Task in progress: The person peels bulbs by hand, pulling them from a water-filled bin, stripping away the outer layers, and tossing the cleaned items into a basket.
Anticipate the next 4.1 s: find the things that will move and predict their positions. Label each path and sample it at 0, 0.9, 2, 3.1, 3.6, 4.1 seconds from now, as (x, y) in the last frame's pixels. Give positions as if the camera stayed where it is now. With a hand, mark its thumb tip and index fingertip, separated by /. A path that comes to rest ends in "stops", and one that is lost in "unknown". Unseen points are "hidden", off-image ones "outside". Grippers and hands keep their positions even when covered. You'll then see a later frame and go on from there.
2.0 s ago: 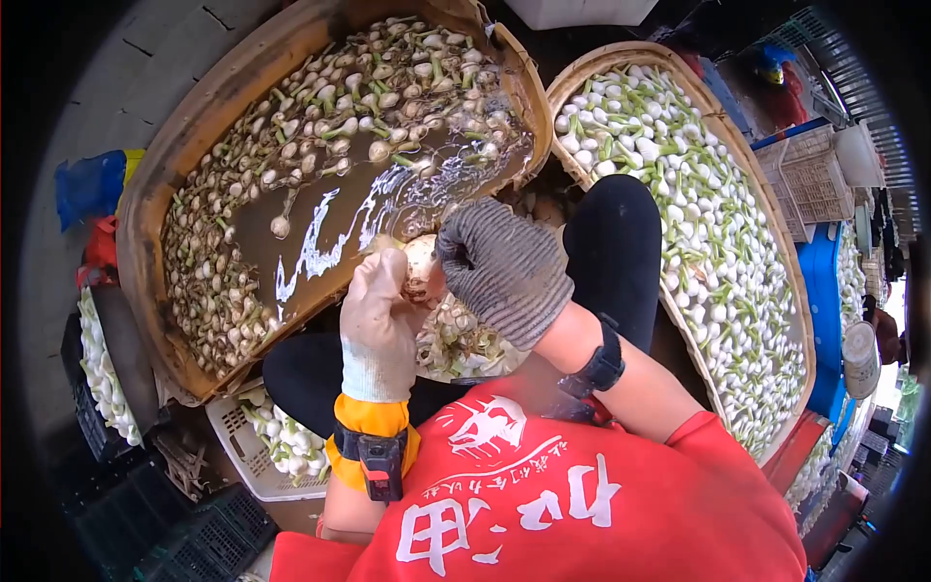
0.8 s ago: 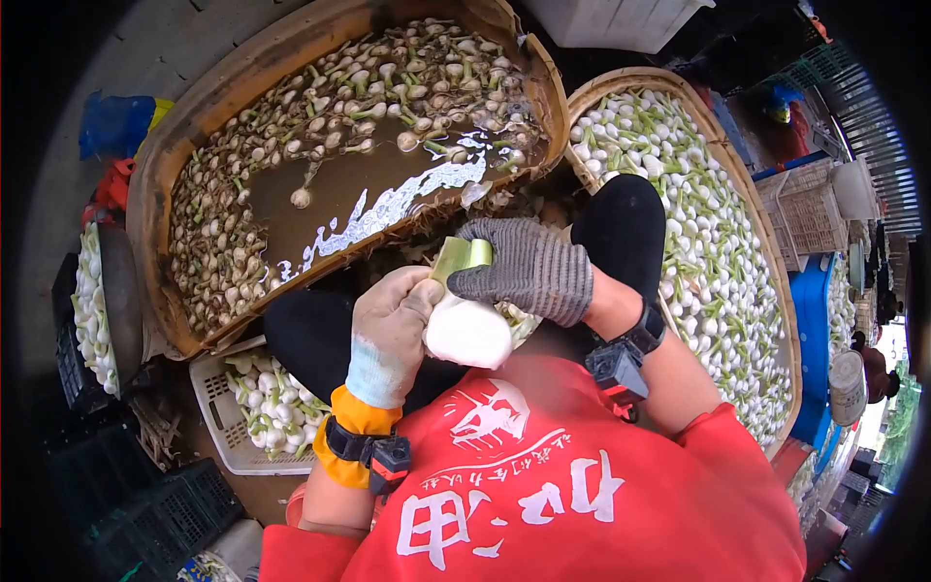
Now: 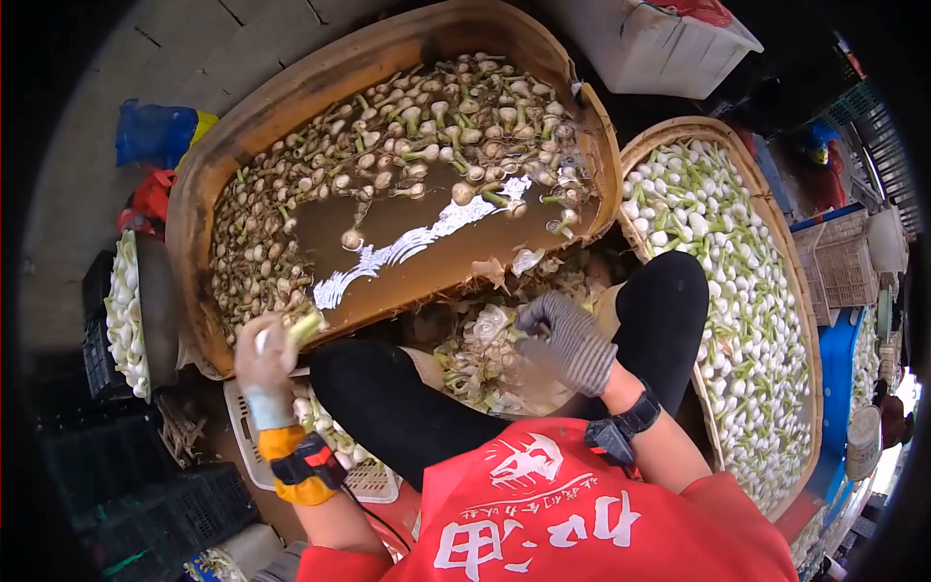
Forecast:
garlic bulb with green stem: (352, 239) (410, 240) (481, 377) (555, 362) (462, 337) (460, 334)
left hand: (277, 329)/(282, 323) (407, 225)/(408, 234) (446, 348)/(501, 330) (459, 385)/(458, 368) (418, 315)/(475, 304) (470, 329)/(451, 311)
right hand: (520, 338)/(531, 325) (505, 323)/(516, 314) (556, 271)/(566, 258) (574, 325)/(564, 321) (500, 364)/(502, 332) (478, 379)/(483, 355)

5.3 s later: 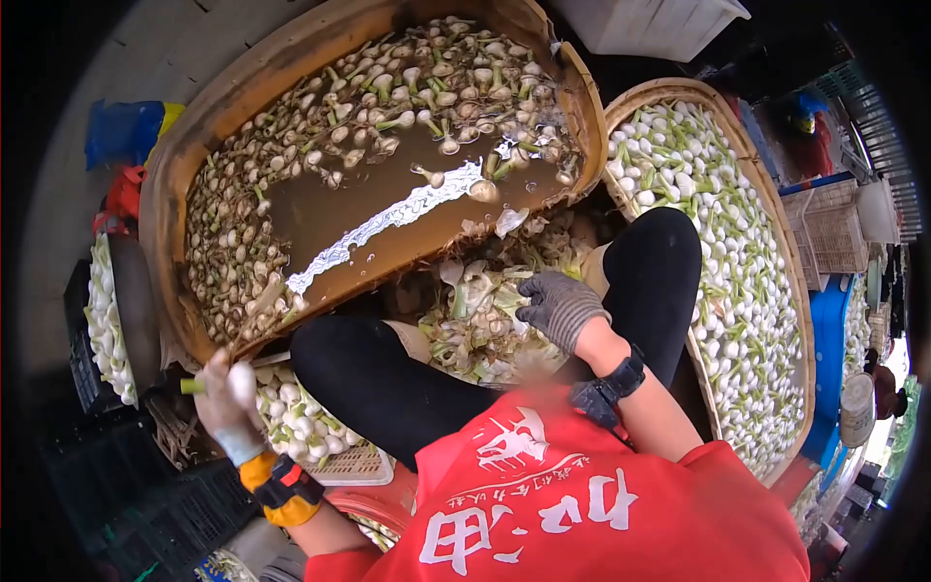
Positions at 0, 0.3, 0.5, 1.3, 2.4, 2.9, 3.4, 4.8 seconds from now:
garlic bulb with green stem: (484, 191) (484, 191) (484, 191) (476, 226) (494, 364) (504, 402) (469, 373) (421, 333)
left hand: (216, 366)/(225, 368) (211, 300)/(217, 298) (419, 163)/(415, 161) (430, 195)/(484, 212) (496, 350)/(500, 326) (464, 329)/(480, 326) (478, 397)/(475, 305) (410, 345)/(437, 293)
right hand: (520, 315)/(526, 294) (498, 319)/(504, 305) (497, 314)/(502, 301) (507, 234)/(507, 190) (475, 314)/(493, 283) (498, 357)/(510, 329) (523, 303)/(531, 311) (504, 324)/(516, 257)

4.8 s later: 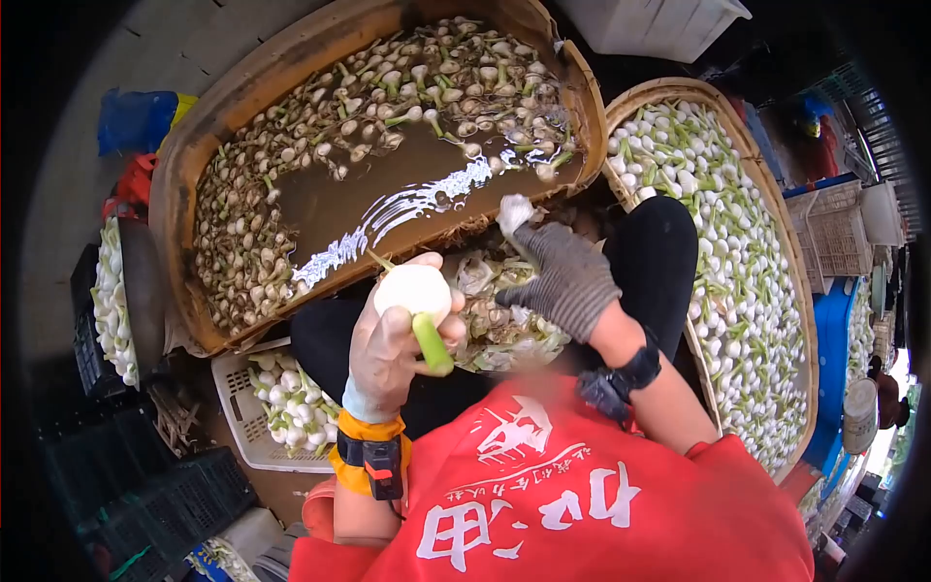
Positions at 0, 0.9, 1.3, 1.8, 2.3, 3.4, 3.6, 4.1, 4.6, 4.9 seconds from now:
small garlic bulb with green stem: (471, 150) (503, 142) (516, 140) (509, 219) (483, 310) (509, 279) (398, 272) hidden hidden hidden
left hand: (402, 308)/(432, 266) (507, 159)/(496, 148) (484, 138)/(522, 161) (476, 218)/(486, 244) (454, 266)/(498, 293) (516, 303)/(485, 231) (396, 273)/(398, 252) (230, 471)/(238, 470) (371, 151)/(384, 143) (483, 157)/(485, 164)
right hand: (499, 302)/(512, 237) (529, 258)/(548, 267) (549, 205)/(546, 189) (508, 245)/(498, 212) (594, 141)/(603, 119) (545, 290)/(553, 277) (504, 281)/(514, 262) (518, 269)/(525, 259) (512, 245)/(518, 235) (530, 242)/(534, 234)

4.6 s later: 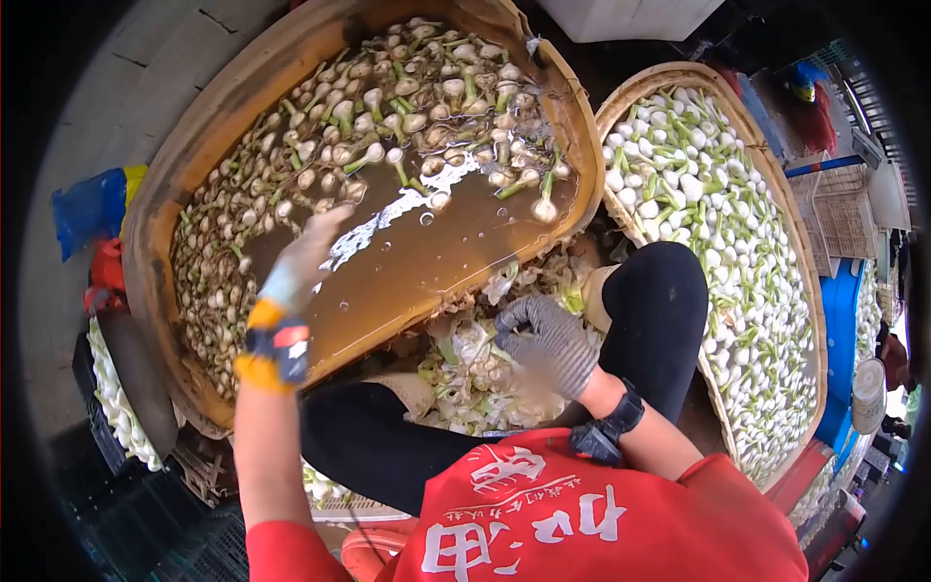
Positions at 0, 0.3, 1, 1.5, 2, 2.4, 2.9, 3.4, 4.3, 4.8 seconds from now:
garlic bulb with green stem: (439, 201) (441, 236) (449, 372) (454, 451) (480, 447) (532, 393) hidden hidden hidden hidden
garlic bulb with green stem: (544, 210) (544, 210) (544, 210) (544, 210) (544, 210) (544, 210) (544, 210) (539, 202) (487, 419) (466, 508)
left hand: (326, 241)/(341, 219) (460, 193)/(464, 198) (413, 360)/(450, 381) (426, 470)/(486, 437) (467, 454)/(501, 440) (416, 390)/(431, 385) (512, 232)/(522, 226) (524, 179)/(548, 179) (446, 388)/(493, 383) (400, 483)/(484, 454)
right hand: (503, 343)/(509, 329) (524, 337)/(527, 325) (468, 397)/(448, 359) (548, 276)/(548, 245) (473, 453)/(483, 416) (566, 394)/(580, 378) (569, 315)/(570, 301) (595, 301)/(595, 283) (499, 415)/(490, 380) (553, 338)/(553, 308)

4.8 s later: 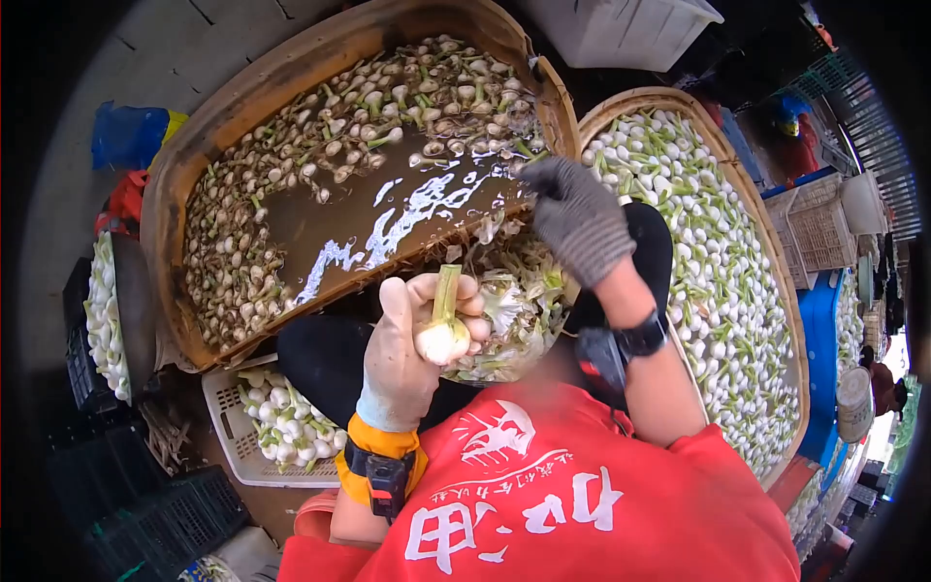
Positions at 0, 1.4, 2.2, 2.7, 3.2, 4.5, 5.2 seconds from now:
garlic bulb with green stem: (442, 336) (464, 334) (427, 296) (428, 330) (442, 281) hidden hidden
small garlic bulb with green stem: hidden hidden hidden hidden hidden (491, 186) (465, 290)
left hand: (388, 280)/(465, 284) (406, 297)/(435, 296) (415, 301)/(446, 275) (434, 345)/(431, 302) (438, 287)/(449, 269) (463, 164)/(507, 184) (442, 263)/(488, 283)
right hand: (526, 205)/(527, 183) (464, 363)/(458, 292) (484, 304)/(483, 268) (456, 333)/(443, 296) (468, 309)/(459, 273) (522, 207)/(530, 173) (514, 216)/(519, 182)

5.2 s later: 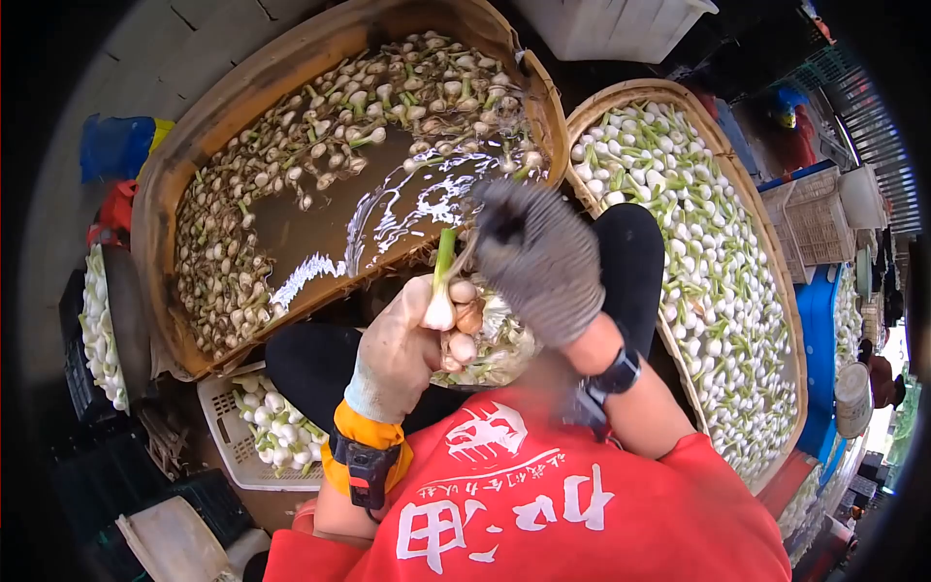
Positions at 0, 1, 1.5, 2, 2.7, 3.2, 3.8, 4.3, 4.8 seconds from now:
small garlic bulb with green stem: (439, 307) (496, 352) (394, 287) hidden hidden hidden hidden hidden hidden
small brownish garlic bulb: hidden hidden hidden hidden hidden hidden (190, 432) (412, 318) hidden
left hand: (413, 281)/(464, 298) (378, 308)/(396, 309) (385, 283)/(383, 258) (320, 539)/(319, 538) (289, 391)/(284, 390) (288, 364)/(286, 364) (176, 426)/(178, 416) (391, 316)/(403, 311) (372, 168)/(370, 163)
right hand: (489, 227)/(494, 191) (513, 329)/(518, 302) (450, 287)/(453, 249) (494, 243)/(494, 228) (489, 262)/(491, 248) (442, 263)/(445, 247) (458, 289)/(455, 275) (454, 324)/(437, 240) (506, 309)/(517, 295)

